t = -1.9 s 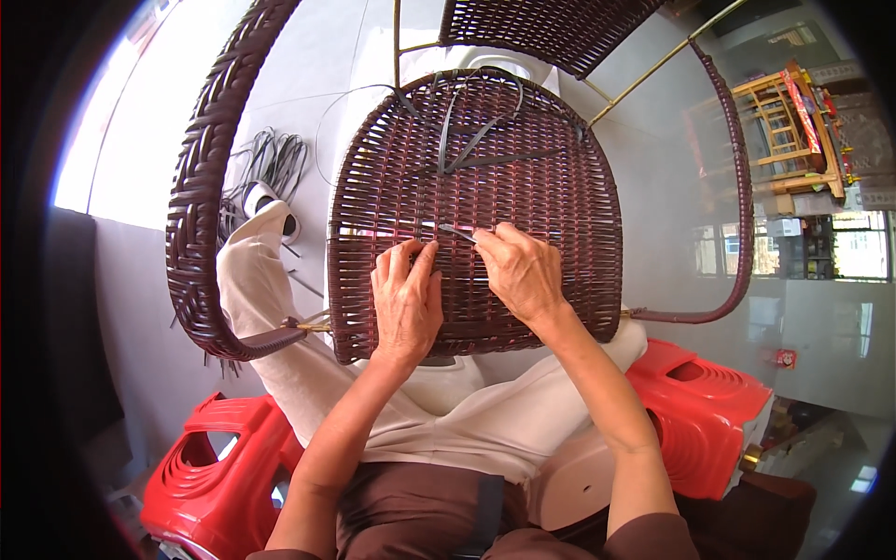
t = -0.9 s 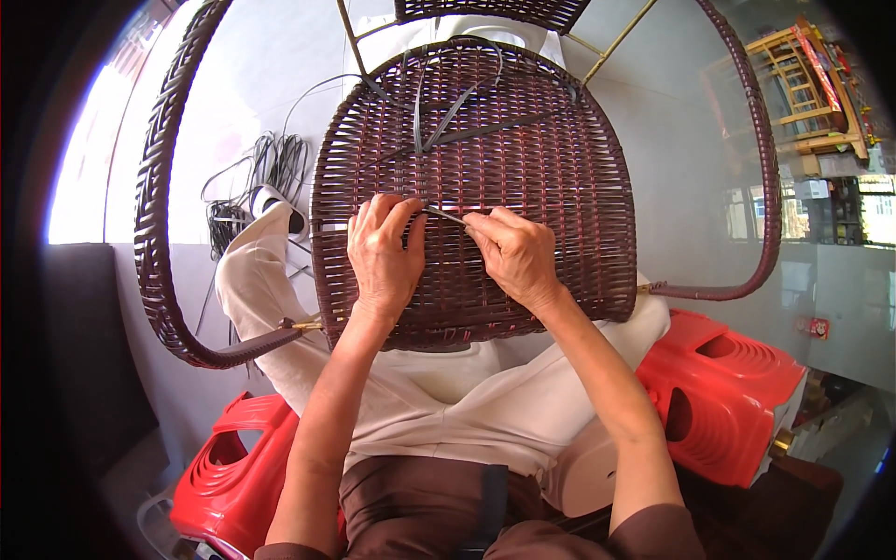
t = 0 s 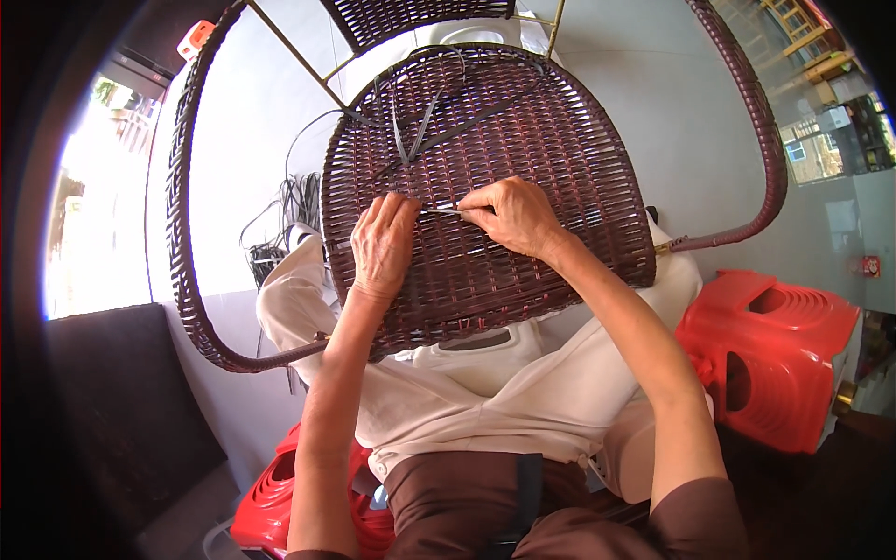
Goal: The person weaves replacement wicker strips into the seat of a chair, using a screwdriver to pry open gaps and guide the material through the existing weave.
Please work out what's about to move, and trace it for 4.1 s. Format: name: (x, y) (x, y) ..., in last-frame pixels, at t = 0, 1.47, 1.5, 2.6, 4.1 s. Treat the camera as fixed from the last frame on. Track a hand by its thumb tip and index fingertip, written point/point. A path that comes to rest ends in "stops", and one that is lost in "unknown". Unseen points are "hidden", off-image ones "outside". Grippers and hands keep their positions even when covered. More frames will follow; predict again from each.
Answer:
yellow and black screwdriver: (458, 211) (580, 196) (578, 198) (592, 204) (592, 204)
dark flat wicker strip: (409, 189) (414, 224) (413, 231) (404, 224) (418, 253)
left hand: (412, 212)/(413, 206) (403, 263)/(409, 254) (403, 270)/(408, 262) (424, 257)/(438, 261) (446, 380)/(469, 388)
right hand: (465, 213)/(461, 207) (578, 205)/(583, 190) (574, 207)/(581, 188) (470, 339)/(466, 333) (442, 117)/(451, 97)

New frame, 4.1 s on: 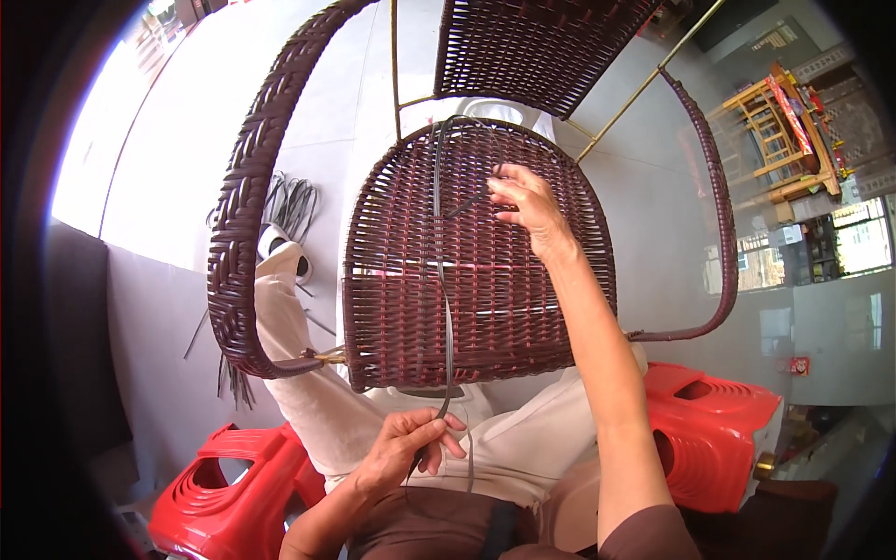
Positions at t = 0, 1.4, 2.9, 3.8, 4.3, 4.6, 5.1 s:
dark flat wicker strip: (447, 301) (442, 284) (448, 254) (444, 267) (444, 278) (443, 270) (449, 281)
left hand: (440, 419)/(459, 430) (432, 362)/(435, 352) (452, 145)/(465, 150) (407, 119)/(409, 114) (408, 263)/(409, 264) (434, 329)/(435, 321) (427, 322)/(431, 308)
right hand: (489, 186)/(495, 168) (518, 150)/(516, 149) (436, 285)/(439, 281) (427, 299)/(436, 283) (429, 300)/(436, 284) (439, 293)/(445, 281) (447, 249)/(444, 249)

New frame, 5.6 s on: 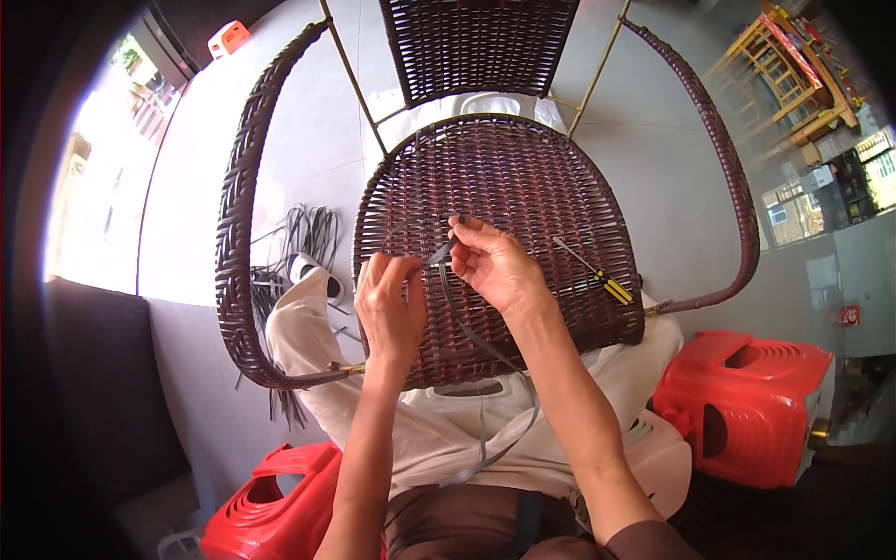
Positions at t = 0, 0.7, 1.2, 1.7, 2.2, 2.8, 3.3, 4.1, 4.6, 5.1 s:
dark flat wicker strip: (444, 273) (443, 266) (446, 270) (437, 202) (435, 199) (437, 197) (434, 197) (447, 279) (438, 205) (439, 197)
left hand: (412, 273)/(413, 266) (421, 215)/(432, 228) (432, 191)/(430, 199) (411, 122)/(423, 118) (423, 134)/(430, 115) (426, 127)/(437, 105) (422, 138)/(420, 110) (425, 175)/(422, 172) (420, 166)/(418, 165) (428, 148)/(433, 143)
right hand: (458, 226)/(453, 222) (444, 175)/(446, 175) (449, 171)/(446, 185) (432, 271)/(451, 272) (438, 274)/(451, 267) (451, 271)/(457, 266) (455, 277)/(456, 280) (477, 360)/(478, 352) (431, 277)/(454, 265) (459, 261)/(463, 266)

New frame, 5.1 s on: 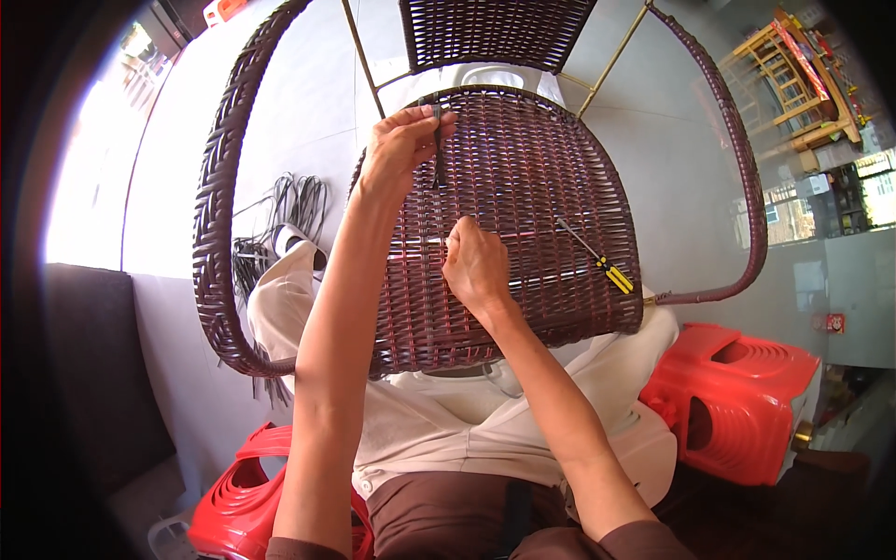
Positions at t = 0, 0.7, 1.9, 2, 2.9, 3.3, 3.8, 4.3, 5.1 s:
dark flat wicker strip: (440, 171) (442, 159) (444, 238) (442, 239) (441, 245) (429, 176) (427, 214) (441, 224) (421, 176)
left hand: (432, 118)/(437, 114) (421, 137)/(434, 118) (418, 144)/(415, 127) (417, 147)/(417, 133) (421, 161)/(436, 180) (392, 128)/(423, 127) (416, 227)/(417, 255) (443, 263)/(440, 263) (396, 185)/(397, 178)
right hand: (457, 239)/(460, 244) (435, 171)/(439, 172) (439, 156)/(442, 146) (439, 157)/(441, 151) (437, 143)/(436, 157) (435, 251)/(460, 255) (446, 252)/(457, 253) (449, 263)/(457, 255) (447, 248)/(457, 248)

